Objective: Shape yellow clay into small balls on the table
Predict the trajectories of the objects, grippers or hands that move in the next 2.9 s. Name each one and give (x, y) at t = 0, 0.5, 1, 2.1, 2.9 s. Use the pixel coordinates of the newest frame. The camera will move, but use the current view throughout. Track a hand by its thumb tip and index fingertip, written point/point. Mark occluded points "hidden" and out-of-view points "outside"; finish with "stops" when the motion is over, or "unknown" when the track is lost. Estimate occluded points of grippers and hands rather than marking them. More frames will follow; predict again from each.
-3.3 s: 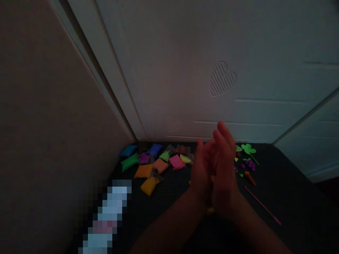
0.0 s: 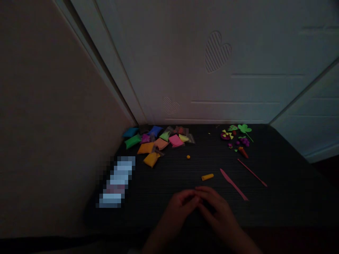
small yellow clay ball: (195, 198) (195, 197) hidden (197, 199) (188, 200)
left hand: (199, 197)/(204, 195) (200, 200)/(200, 197) (200, 200)/(202, 197) (198, 198)/(202, 191) (197, 196)/(197, 177)
right hand: (201, 205)/(194, 194) (200, 206)/(193, 195) (199, 207)/(193, 196) (200, 206)/(195, 196) (217, 193)/(209, 185)

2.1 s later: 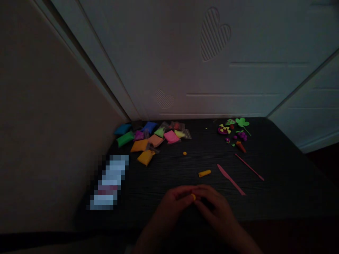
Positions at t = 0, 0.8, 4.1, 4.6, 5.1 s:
small yellow clay ball: (193, 197) (185, 199) hidden hidden (198, 205)
left hand: (195, 196)/(199, 189) (193, 195)/(194, 175) unknown
right hand: (197, 204)/(191, 194) (214, 191)/(206, 183) (167, 237)/(164, 188) (173, 216)/(171, 176) (201, 208)/(193, 168)

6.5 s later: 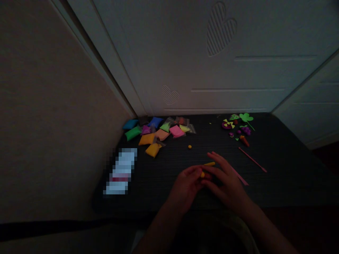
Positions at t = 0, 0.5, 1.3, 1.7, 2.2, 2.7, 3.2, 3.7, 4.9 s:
small yellow clay ball: (202, 174) (203, 174) (197, 148) stops
left hand: (201, 170)/(205, 168) (201, 171)/(202, 164) (193, 168)/(197, 168) (189, 150)/(187, 144) (190, 152)/(191, 148) (191, 154)/(192, 148) (190, 153)/(190, 148) (189, 151)/(191, 150) (199, 155)/(198, 150)
right hand: (206, 181)/(202, 167) (206, 179)/(202, 170) (198, 150)/(195, 146) (199, 151)/(196, 146) (199, 151)/(197, 148) (199, 152)/(198, 147) (199, 151)/(198, 147) (198, 152)/(197, 148) (218, 136)/(216, 133)

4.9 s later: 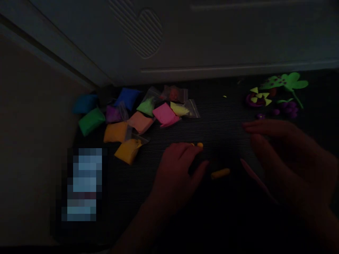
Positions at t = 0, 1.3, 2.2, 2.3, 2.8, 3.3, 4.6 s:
yellow clay roll: (220, 174) (220, 180) (221, 181) (222, 182) (220, 176) (233, 186) (233, 186)
small yellow clay piece: hidden hidden hidden hidden hidden (217, 183) (207, 191)
pink plastic clay knife: (257, 179) (229, 188) (225, 187) (226, 188) (223, 182) (224, 184) (263, 181)
left hand: (204, 163)/(203, 151) (221, 190)/(215, 180) (220, 188)/(215, 181) (221, 188)/(215, 181) (220, 188)/(215, 181) (219, 190)/(215, 183) (209, 194)/(216, 185)
right hand: (253, 139)/(247, 131) (233, 198)/(230, 191) (230, 194)/(231, 196) (231, 195)/(231, 197) (229, 194)/(231, 195) (231, 195)/(233, 194) (274, 179)/(275, 165)

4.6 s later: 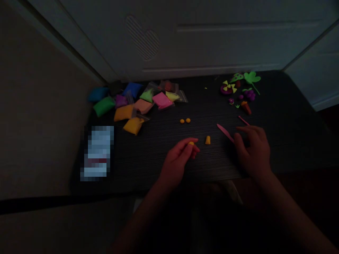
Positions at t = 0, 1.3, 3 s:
pink plastic clay knife: (229, 136) (237, 143) (237, 143)
left hand: (192, 144)/(198, 140) (185, 158)/(186, 135) (178, 147)/(195, 133)
right hand: (237, 136)/(237, 128) (163, 216)/(155, 168) (190, 185)/(182, 131)

